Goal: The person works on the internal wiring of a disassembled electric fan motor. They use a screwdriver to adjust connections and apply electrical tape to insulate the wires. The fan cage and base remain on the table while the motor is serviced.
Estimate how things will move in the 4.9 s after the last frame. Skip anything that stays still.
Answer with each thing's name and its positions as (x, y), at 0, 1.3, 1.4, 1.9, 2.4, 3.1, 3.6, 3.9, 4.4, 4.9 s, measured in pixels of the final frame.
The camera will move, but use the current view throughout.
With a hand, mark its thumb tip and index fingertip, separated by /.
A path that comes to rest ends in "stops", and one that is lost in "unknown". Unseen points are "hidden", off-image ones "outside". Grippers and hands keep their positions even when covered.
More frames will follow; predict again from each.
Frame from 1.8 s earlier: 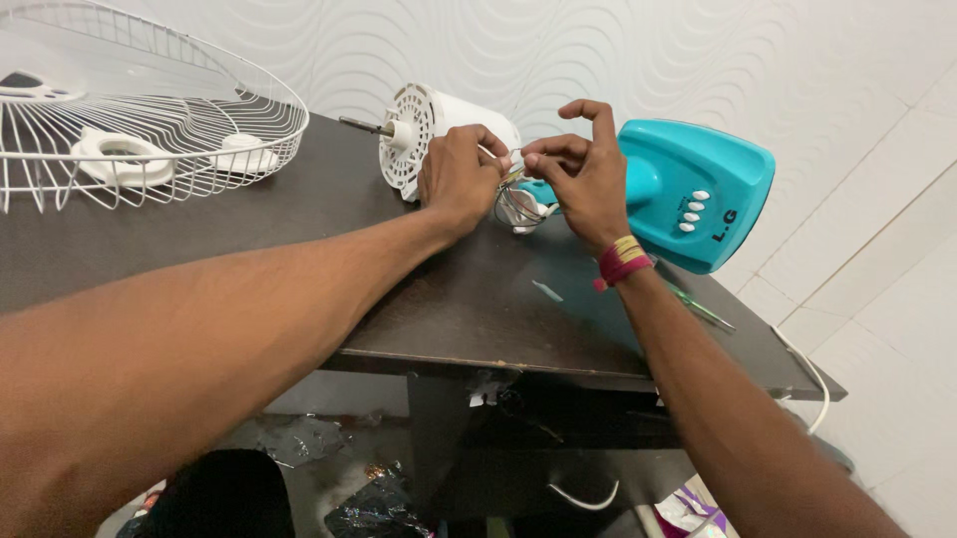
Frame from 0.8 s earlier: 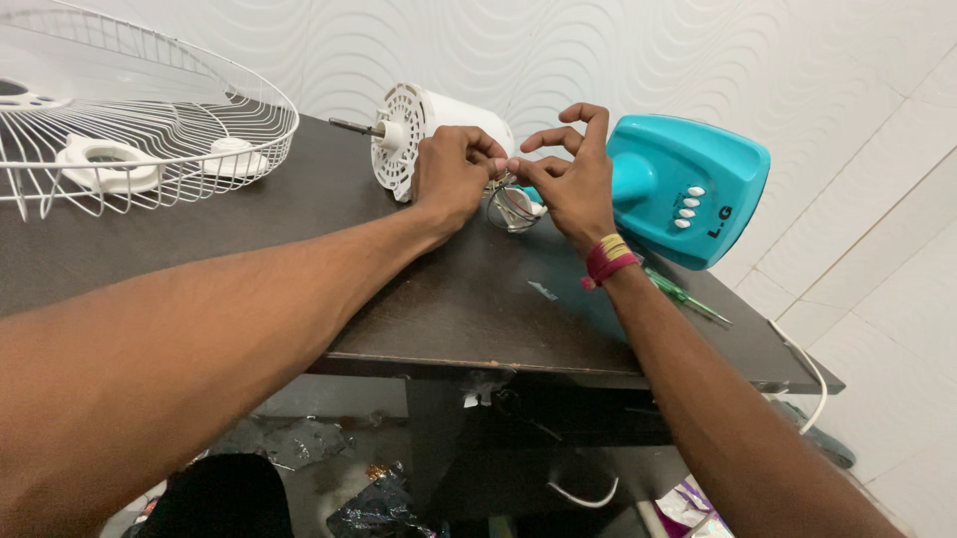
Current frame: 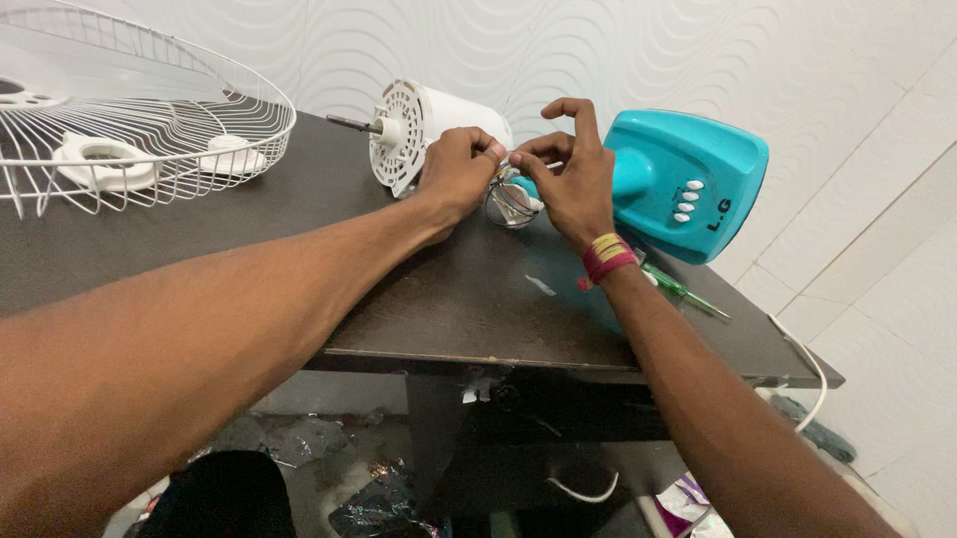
left hand: (502, 147)/(498, 161) (493, 134)/(496, 149) (492, 132)/(496, 150) (490, 133)/(494, 148) (497, 136)/(496, 149) (491, 154)/(472, 133) (493, 150)/(490, 142) (494, 152)/(496, 148) (505, 147)/(498, 145) (504, 151)/(501, 154)
right hand: (514, 152)/(549, 115) (502, 162)/(499, 161) (502, 167)/(498, 166) (498, 156)/(499, 167) (505, 150)/(503, 161) (510, 152)/(503, 158) (528, 149)/(525, 154) (529, 147)/(513, 162) stops

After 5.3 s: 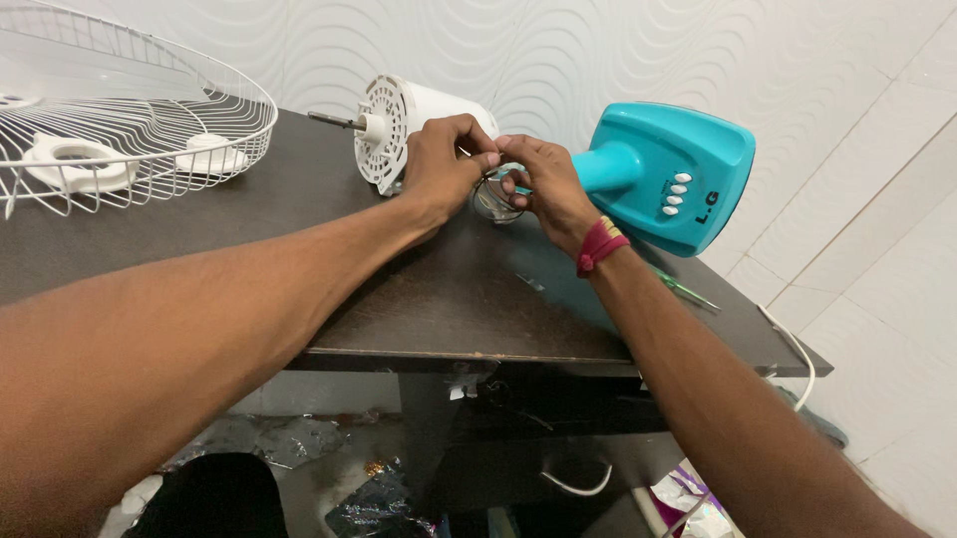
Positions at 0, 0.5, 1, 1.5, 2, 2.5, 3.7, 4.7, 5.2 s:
right hand: (503, 141)/(489, 151) (503, 134)/(497, 145) (506, 145)/(512, 140) (503, 146)/(501, 144) (501, 146)/(501, 146) (501, 142)/(498, 138) (533, 125)/(519, 140) (500, 157)/(497, 145) (503, 151)/(507, 146)

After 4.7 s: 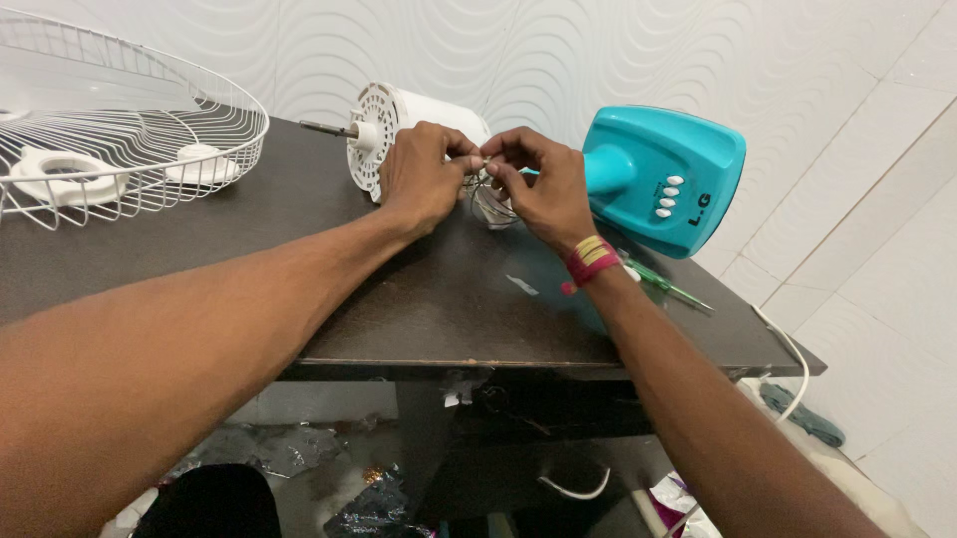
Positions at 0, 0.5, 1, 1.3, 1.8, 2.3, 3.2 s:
right hand: (490, 164)/(487, 152) (493, 158)/(497, 153) (515, 135)/(510, 141) (492, 153)/(497, 171) (487, 159)/(490, 159) (490, 158)/(490, 153) (528, 129)/(504, 142)

